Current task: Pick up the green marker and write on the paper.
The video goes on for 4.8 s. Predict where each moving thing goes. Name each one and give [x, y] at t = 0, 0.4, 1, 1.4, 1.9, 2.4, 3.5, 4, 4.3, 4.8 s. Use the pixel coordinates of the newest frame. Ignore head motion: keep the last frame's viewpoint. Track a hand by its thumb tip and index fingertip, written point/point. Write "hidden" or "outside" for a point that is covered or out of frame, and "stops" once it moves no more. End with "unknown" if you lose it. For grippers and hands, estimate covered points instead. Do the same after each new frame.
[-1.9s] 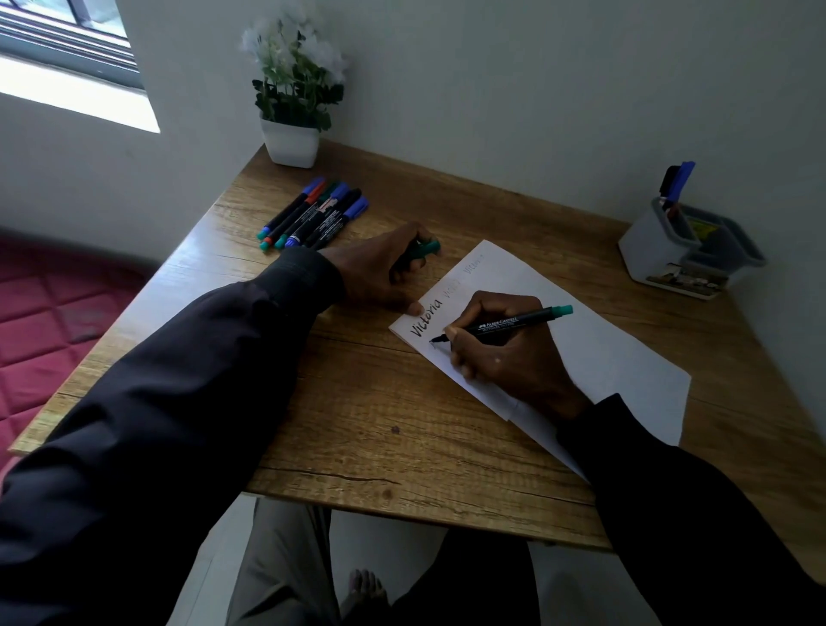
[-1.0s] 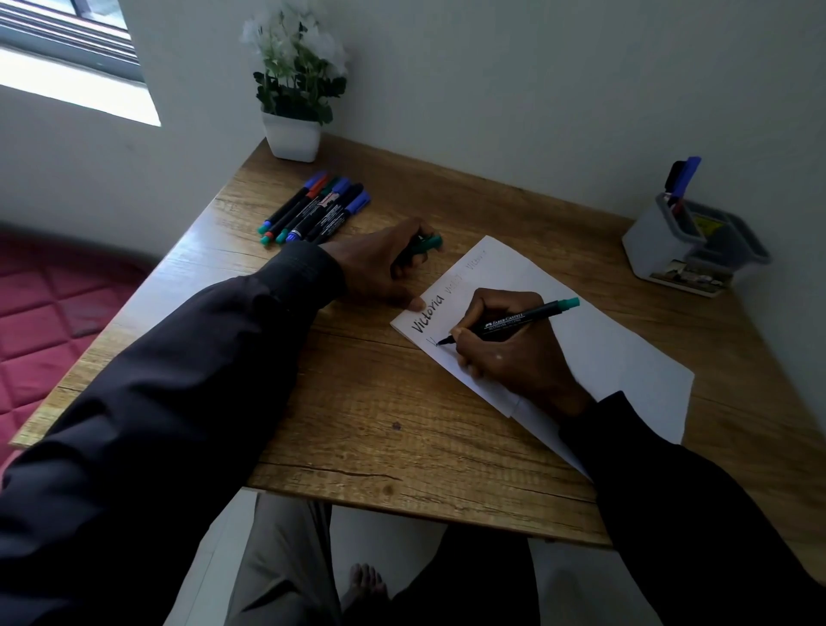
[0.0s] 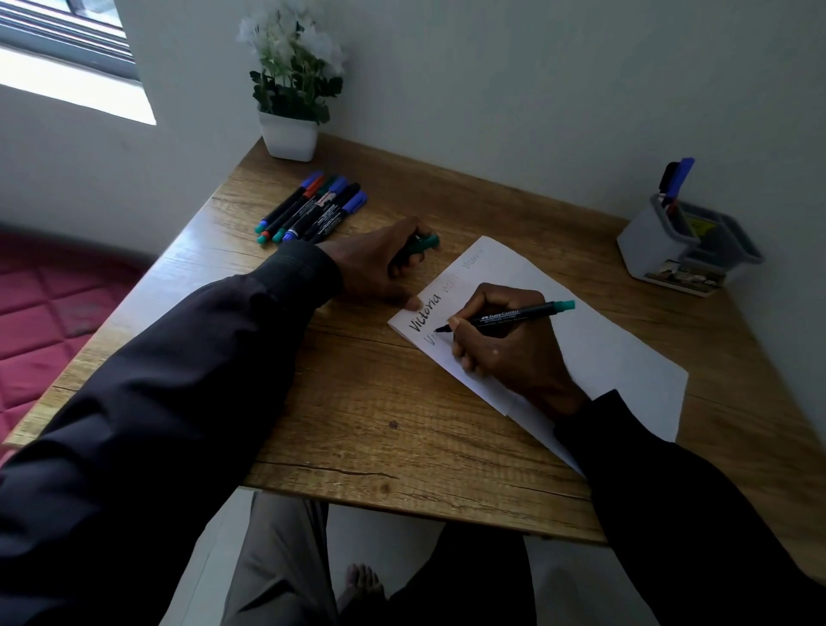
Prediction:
green marker: [508, 316] [513, 316] [514, 315] [511, 313] [513, 311] [516, 313] [520, 309] [531, 304] [546, 292] [570, 275]
left hand: [421, 300]/[435, 246] [422, 296]/[433, 244] [423, 298]/[433, 245] [421, 298]/[435, 247] [421, 299]/[434, 247] [419, 300]/[433, 248] [421, 294]/[430, 241] [422, 297]/[434, 246] [422, 296]/[435, 245] [421, 248]/[441, 257]
right hand: [450, 315]/[456, 325] [452, 318]/[462, 329] [454, 314]/[464, 324] [456, 310]/[462, 322] [457, 310]/[463, 321] [457, 311]/[465, 320] [463, 307]/[470, 317] [474, 300]/[478, 311] [494, 281]/[489, 286] [535, 257]/[524, 256]

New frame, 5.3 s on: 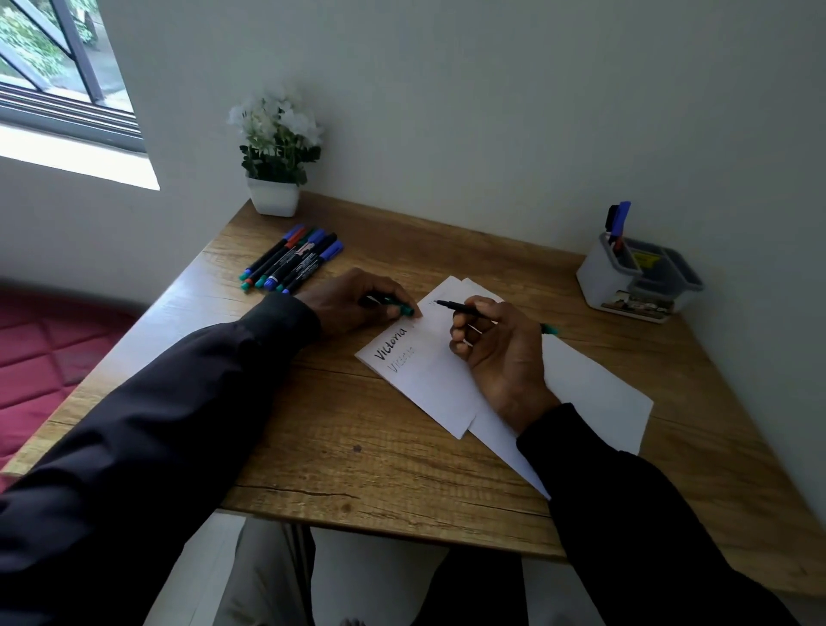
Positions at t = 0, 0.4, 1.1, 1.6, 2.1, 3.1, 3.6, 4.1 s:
green marker: [498, 316] [561, 322] [552, 331] [564, 326] [523, 347] [502, 325] [501, 292] [651, 227]
green marker cap: [395, 305] [396, 308] [394, 309] [397, 292] [405, 308] [432, 312] [459, 244] [689, 199]
left hand: [393, 309]/[418, 308] [390, 312]/[420, 309] [392, 316]/[422, 312] [390, 301]/[417, 292] [404, 322]/[417, 310] [428, 320]/[443, 310] [465, 254]/[468, 237] [423, 267]/[420, 275]
right hand: [472, 306]/[463, 307] [533, 308]/[523, 309] [525, 320]/[513, 316] [534, 311]/[518, 306] [508, 330]/[482, 325] [473, 313]/[465, 315] [495, 287]/[494, 280] [647, 229]/[648, 228]

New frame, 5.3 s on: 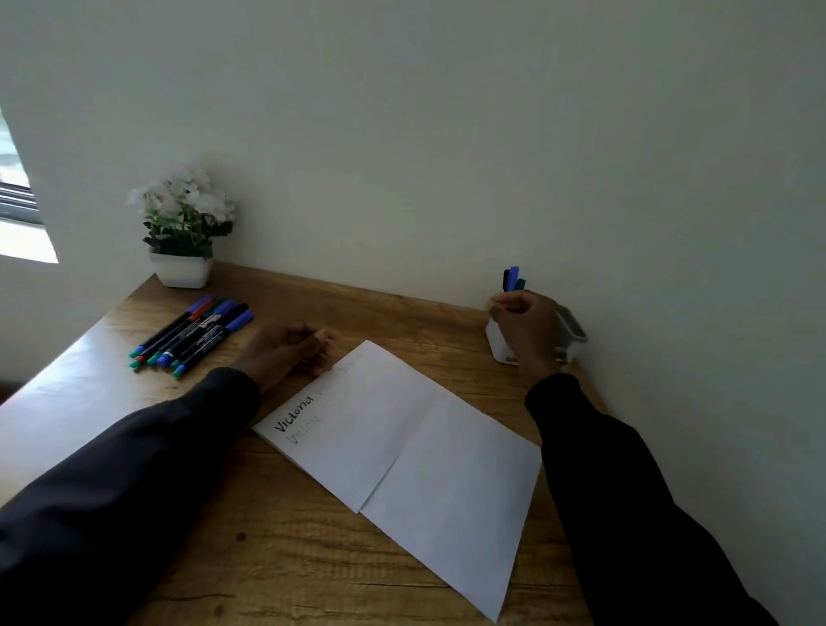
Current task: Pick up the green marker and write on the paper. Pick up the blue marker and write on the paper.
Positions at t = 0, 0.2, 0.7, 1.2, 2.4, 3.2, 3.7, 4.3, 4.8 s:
blue marker: [212, 345] [212, 345] [212, 345] [202, 348] [353, 367] [393, 362] [381, 382] [375, 388] [376, 389]
blue marker cap: [239, 321] [239, 321] [239, 321] hidden [325, 355] [285, 335] [314, 365] [321, 374] [324, 373]
left hand: [324, 337]/[335, 341] [301, 334]/[315, 336] [186, 359]/[203, 356] [135, 380]/[152, 371] [301, 368]/[312, 359] [274, 354]/[275, 347] [308, 370]/[302, 363] [314, 377]/[304, 366] [315, 376]/[305, 367]
right hand: [493, 305]/[495, 301] [438, 327]/[441, 323] [312, 351]/[316, 349] [242, 344]/[222, 331] [341, 336]/[335, 361] [373, 354]/[355, 359] [358, 379]/[342, 388] [351, 384]/[340, 389] [355, 387]/[341, 389]

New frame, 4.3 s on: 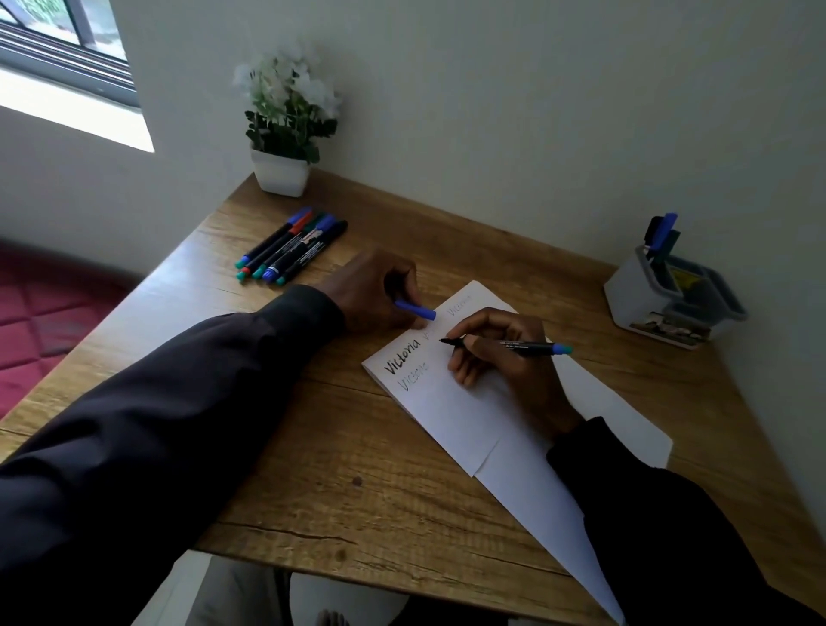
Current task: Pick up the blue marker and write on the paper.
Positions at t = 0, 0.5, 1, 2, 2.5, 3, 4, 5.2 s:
right hand: [467, 333]/[451, 335] [469, 336]/[453, 336] [459, 335]/[455, 337] [448, 343]/[454, 350] [450, 341]/[455, 349] [452, 340]/[460, 348] [456, 337]/[465, 346] [461, 331]/[467, 341]

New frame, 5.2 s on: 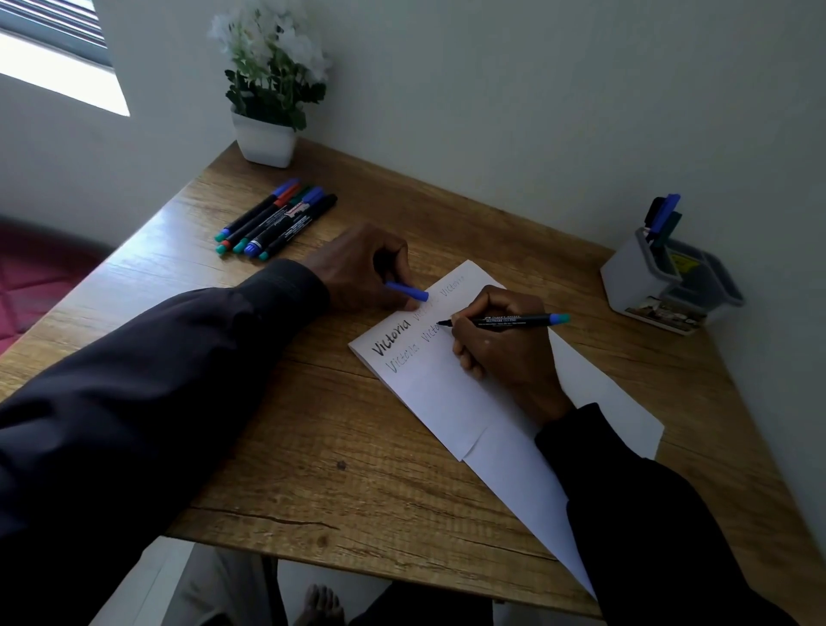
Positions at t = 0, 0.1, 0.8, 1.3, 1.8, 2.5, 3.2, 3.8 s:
blue marker: [507, 321] [510, 322] [510, 317] [512, 316] [535, 302] [520, 299] [540, 283] [576, 254]
blue marker cap: [408, 290] [407, 291] [406, 291] [406, 290] [407, 288] [423, 274] [435, 258] [475, 234]
left hand: [413, 299]/[406, 284] [413, 298]/[407, 286] [413, 299]/[408, 285] [413, 298]/[405, 284] [415, 296]/[407, 282] [421, 274]/[429, 271] [438, 265]/[444, 258] [491, 248]/[490, 240]
right hand: [452, 312]/[458, 323] [452, 315]/[460, 326] [459, 308]/[461, 316] [459, 308]/[464, 318] [488, 291]/[478, 285] [489, 284]/[482, 286] [513, 273]/[502, 276] [564, 250]/[554, 247]

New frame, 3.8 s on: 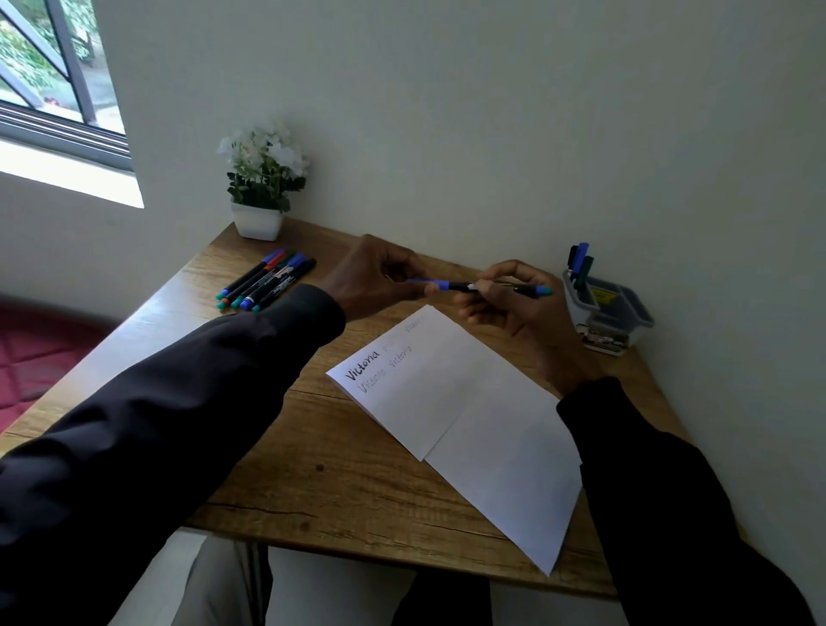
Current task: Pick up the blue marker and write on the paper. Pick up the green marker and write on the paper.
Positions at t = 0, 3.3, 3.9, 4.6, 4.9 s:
blue marker: [492, 288] [580, 271] stops
blue marker cap: [429, 283] [585, 259] stops
black marker with green end: [285, 284] [285, 284] [285, 284] [293, 299] [341, 270]
black marker cap: [305, 267] [305, 267] [305, 267] [343, 287] [360, 296]
left hand: [431, 288]/[431, 283] [389, 302]/[394, 292] [277, 296]/[277, 287] [253, 297]/[256, 287] [261, 294]/[265, 285]
right hand: [481, 285]/[476, 285] [552, 278]/[555, 275] [372, 294]/[376, 289] [311, 295]/[297, 287] [347, 274]/[343, 266]

